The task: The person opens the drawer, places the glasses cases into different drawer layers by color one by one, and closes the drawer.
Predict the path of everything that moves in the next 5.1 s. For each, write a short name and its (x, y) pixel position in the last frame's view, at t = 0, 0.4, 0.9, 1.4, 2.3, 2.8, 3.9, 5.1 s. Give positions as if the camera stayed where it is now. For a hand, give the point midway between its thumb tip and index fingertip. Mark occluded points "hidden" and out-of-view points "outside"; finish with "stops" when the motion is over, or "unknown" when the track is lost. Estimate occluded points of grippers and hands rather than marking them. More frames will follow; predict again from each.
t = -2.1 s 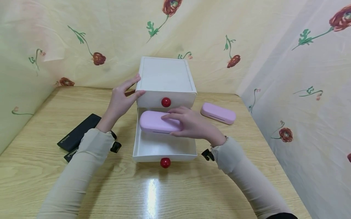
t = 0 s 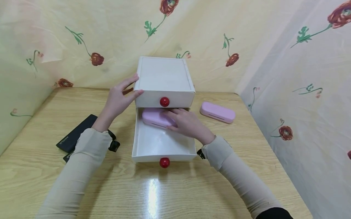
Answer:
right hand: (170, 122) (172, 122) (179, 123) (190, 123) (207, 119) (218, 115) (225, 113) (224, 114)

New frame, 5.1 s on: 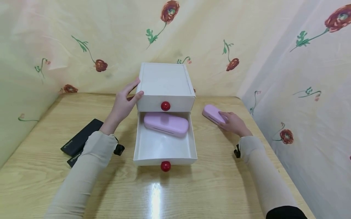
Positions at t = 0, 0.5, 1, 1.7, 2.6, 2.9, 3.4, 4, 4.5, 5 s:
pink glasses case: (217, 117) (219, 117) (219, 117) (206, 125) (162, 137) (162, 140) (163, 141) stops
right hand: (225, 118) (228, 119) (230, 121) (219, 130) (173, 143) (173, 145) (172, 147) (173, 149) (174, 148) (177, 145)

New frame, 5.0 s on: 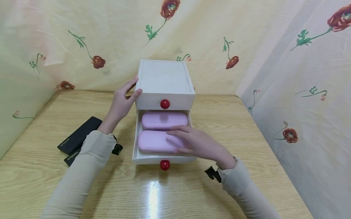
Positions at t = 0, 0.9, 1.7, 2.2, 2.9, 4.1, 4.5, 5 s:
white drawer with red knob: (165, 161) (165, 161) (165, 161) (165, 161) (164, 162) (163, 154) (163, 148) (163, 141)
right hand: (176, 144) (178, 159) (180, 175) (179, 173) (170, 171) (168, 162) (169, 155) (168, 147)

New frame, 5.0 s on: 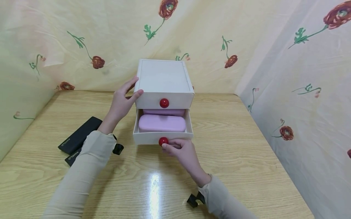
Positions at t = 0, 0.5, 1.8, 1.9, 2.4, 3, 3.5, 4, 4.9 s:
white drawer with red knob: (163, 139) (164, 130) (163, 117) stops
right hand: (168, 145) (169, 134) (168, 120) (168, 120) (168, 119) (179, 117) (190, 116) (201, 108) (194, 90)

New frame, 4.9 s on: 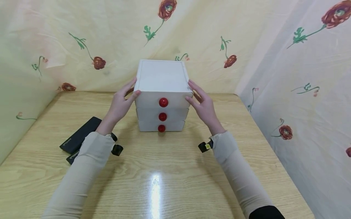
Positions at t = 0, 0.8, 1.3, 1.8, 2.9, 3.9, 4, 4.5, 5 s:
left hand: (144, 84) (138, 93) (139, 99) (138, 106) (159, 128) (166, 130) stops

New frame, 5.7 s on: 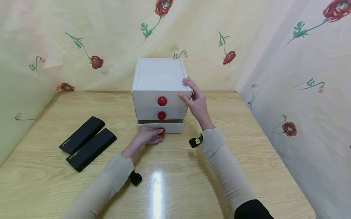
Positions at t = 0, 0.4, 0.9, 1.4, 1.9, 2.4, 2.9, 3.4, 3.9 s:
white drawer with red knob: (161, 128) (162, 132) (161, 135) (161, 138) (160, 143) (160, 147) (160, 150) (161, 151) (162, 153)
left hand: (168, 132) (169, 137) (168, 140) (168, 143) (166, 149) (166, 152) (166, 156) (167, 157) (168, 158)

